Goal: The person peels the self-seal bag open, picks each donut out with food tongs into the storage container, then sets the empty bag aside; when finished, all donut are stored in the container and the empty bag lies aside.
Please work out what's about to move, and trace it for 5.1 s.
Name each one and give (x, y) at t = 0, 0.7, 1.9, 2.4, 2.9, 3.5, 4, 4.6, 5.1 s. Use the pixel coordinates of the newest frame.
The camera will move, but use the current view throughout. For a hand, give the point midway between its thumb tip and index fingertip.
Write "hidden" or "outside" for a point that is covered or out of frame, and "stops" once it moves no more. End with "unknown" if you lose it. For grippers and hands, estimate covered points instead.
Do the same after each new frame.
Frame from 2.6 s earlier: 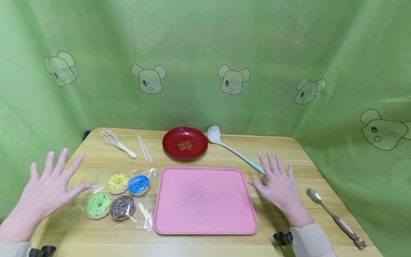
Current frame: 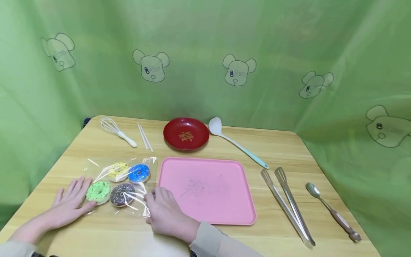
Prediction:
right hand: (158, 208) (160, 207) (174, 203) (171, 203) (157, 194) (162, 193) (174, 189) (167, 183) (158, 180)

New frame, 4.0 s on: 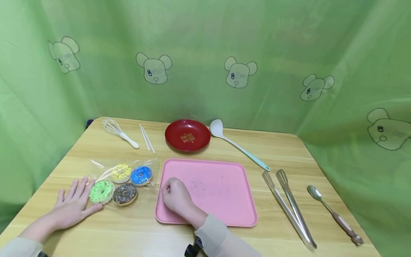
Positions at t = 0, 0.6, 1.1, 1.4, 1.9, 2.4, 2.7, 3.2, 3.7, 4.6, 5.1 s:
right hand: (175, 190) (169, 184) (159, 180) (163, 181) (174, 182) (177, 176) (169, 171) (166, 173) (171, 174) (180, 174) (173, 171)

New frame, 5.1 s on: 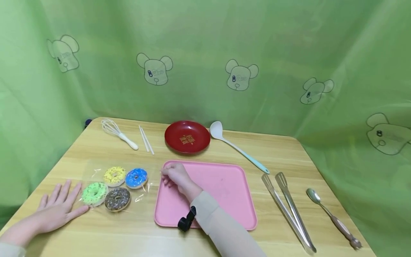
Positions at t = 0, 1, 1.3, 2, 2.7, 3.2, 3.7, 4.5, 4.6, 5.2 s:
metal food tongs: (290, 211) (290, 211) (290, 211) (290, 211) (290, 211) (290, 209) (290, 206) (270, 190) (264, 187) (232, 178)
left hand: (96, 191) (115, 183) (121, 182) (125, 180) (125, 182) (124, 177) (118, 181) (112, 176) (112, 175) (109, 170)
right hand: (172, 173) (223, 168) (241, 174) (290, 195) (304, 206) (299, 207) (301, 207) (281, 192) (276, 190) (245, 183)

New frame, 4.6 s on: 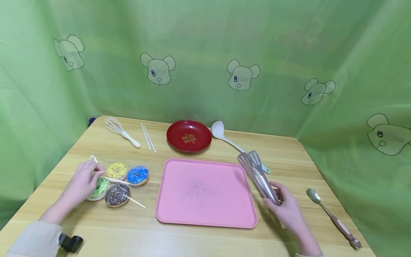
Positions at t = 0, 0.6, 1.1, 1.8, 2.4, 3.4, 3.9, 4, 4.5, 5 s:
metal food tongs: (263, 186) (232, 176) (204, 177) (180, 189) (170, 183) (167, 186) (161, 186) (159, 186) (158, 187) (179, 193)
blue frosted donut: (137, 176) (137, 176) (137, 176) (137, 176) (137, 176) (127, 172) (127, 172) (126, 172) (127, 170) (146, 174)
chocolate sprinkled donut: (118, 195) (118, 195) (118, 195) (118, 195) (118, 195) (110, 192) (113, 191) stops
yellow frosted donut: (116, 171) (116, 171) (116, 171) (116, 171) (116, 171) (107, 170) (105, 171) (105, 171) (108, 169) (109, 169)
green frosted donut: (98, 188) (98, 188) (98, 188) (98, 188) (98, 188) (90, 187) stops
left hand: (115, 172) (112, 167) (113, 166) (111, 165) (113, 164) (105, 164) (107, 164) (107, 165) (104, 164) (103, 164)
right hand: (275, 190) (245, 182) (219, 183) (195, 193) (184, 190) (179, 190) (173, 192) (171, 192) (171, 192) (192, 197)

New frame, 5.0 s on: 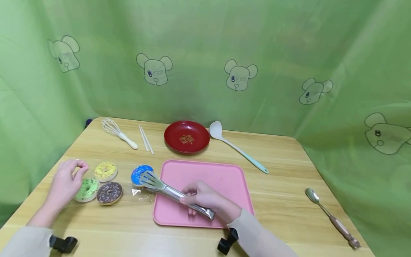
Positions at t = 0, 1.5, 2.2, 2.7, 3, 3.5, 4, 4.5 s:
metal food tongs: (176, 195) (254, 204) (267, 205) (255, 195) (240, 189) (202, 189) (174, 188) (158, 190)
blue frosted donut: (143, 176) (223, 174) stops
right hand: (190, 198) (266, 206) (279, 206) (268, 199) (252, 192) (216, 191) (188, 191) (175, 194)

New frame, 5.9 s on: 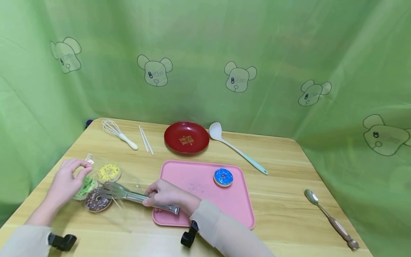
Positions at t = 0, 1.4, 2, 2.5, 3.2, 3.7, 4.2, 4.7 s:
metal food tongs: (140, 198) (176, 189) (204, 189) (228, 196) (253, 212) (259, 217) (263, 212) (250, 197)
chocolate sprinkled donut: (98, 200) (137, 181) (166, 177) (190, 181) (213, 194) (217, 201) stops
right hand: (155, 199) (190, 191) (217, 191) (241, 200) (266, 214) (272, 219) (277, 215) (263, 199)

